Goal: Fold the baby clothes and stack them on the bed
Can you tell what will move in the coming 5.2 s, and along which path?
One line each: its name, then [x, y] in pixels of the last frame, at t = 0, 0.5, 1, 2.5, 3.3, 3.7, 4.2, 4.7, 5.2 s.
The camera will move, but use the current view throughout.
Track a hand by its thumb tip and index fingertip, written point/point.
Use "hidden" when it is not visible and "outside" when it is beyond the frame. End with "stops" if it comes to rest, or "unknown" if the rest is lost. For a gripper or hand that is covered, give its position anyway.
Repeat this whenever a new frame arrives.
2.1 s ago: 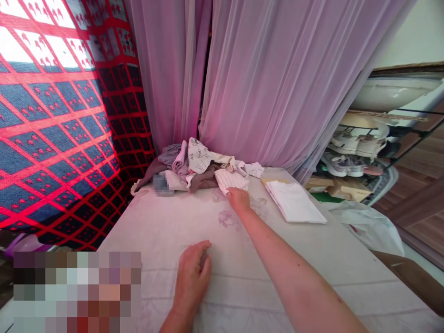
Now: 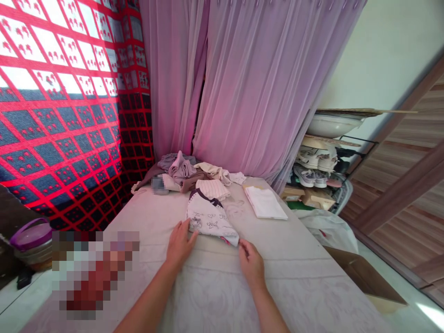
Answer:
left hand: [195, 232]/[191, 221] [192, 236]/[195, 229] [201, 243]/[207, 237] [195, 235]/[200, 233] [193, 233]/[198, 231] [192, 232]/[195, 238] [194, 230]/[191, 243] [184, 211]/[179, 214] [191, 207]/[186, 211]
right hand: [241, 248]/[237, 242] [244, 249]/[237, 244] [245, 250]/[242, 242] [243, 253]/[245, 245] [246, 252]/[248, 244] [245, 251]/[247, 242] [248, 250]/[249, 241] [246, 249]/[245, 241] [246, 250]/[244, 242]

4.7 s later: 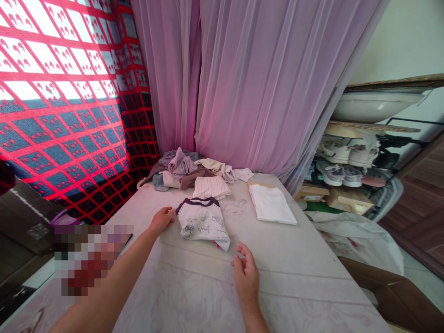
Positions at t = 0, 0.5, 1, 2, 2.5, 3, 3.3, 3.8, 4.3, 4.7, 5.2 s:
white printed baby shirt with navy sleeves: [203, 220] [204, 219] [201, 223] [203, 240] [204, 248] [205, 248] [203, 248] [192, 221] [200, 227] [198, 226] [203, 237]
left hand: [179, 208]/[175, 209] [184, 204]/[180, 208] [215, 222]/[215, 224] [181, 213]/[182, 214] [155, 238]/[161, 228] [189, 226]/[188, 225] [187, 223]/[187, 226] [161, 195]/[159, 190] [162, 224]/[156, 216] [157, 232]/[157, 222] [157, 257]/[168, 245]
right hand: [237, 254]/[239, 244] [236, 255]/[238, 245] [249, 253]/[253, 244] [213, 221]/[211, 220] [254, 234]/[262, 225] [229, 244]/[226, 239] [255, 232]/[254, 228] [226, 185]/[232, 169] [238, 243]/[246, 239] [233, 243]/[234, 232] [249, 260]/[250, 266]

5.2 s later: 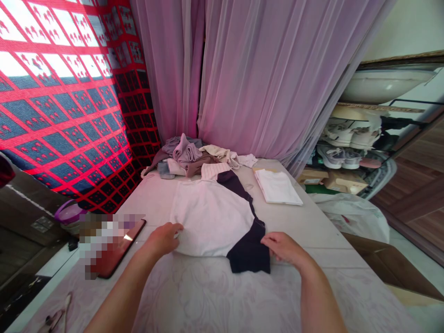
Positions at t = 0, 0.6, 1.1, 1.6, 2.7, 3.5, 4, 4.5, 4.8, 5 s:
white printed baby shirt with navy sleeves: [216, 220] [214, 227] [210, 221] [209, 223] [214, 216] [213, 217] [213, 215] [212, 209] [210, 200] [211, 200]
left hand: [173, 241]/[182, 230] [177, 191]/[181, 189] [181, 185]/[184, 184] [181, 182]/[183, 176] [171, 233]/[169, 235] [164, 235]/[168, 233] [172, 250]/[178, 245] [167, 224]/[168, 225] [177, 202]/[172, 196] [176, 209]/[169, 200]
right hand: [263, 237]/[263, 243] [243, 181]/[243, 177] [232, 178]/[232, 177] unknown

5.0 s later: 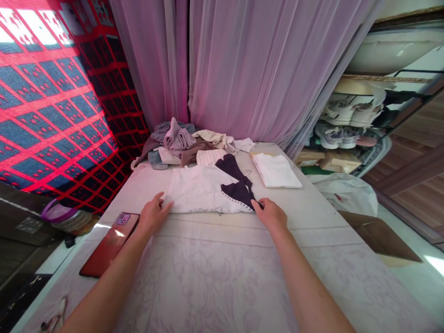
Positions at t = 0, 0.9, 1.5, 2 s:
white printed baby shirt with navy sleeves: [208, 190] [217, 209] stops
left hand: [171, 202]/[164, 193] [173, 225]/[173, 211] [170, 220]/[171, 211] [189, 224]/[193, 212]
right hand: [253, 200]/[257, 201] [267, 219]/[267, 214] [259, 211]/[259, 209] [259, 208]/[258, 203]

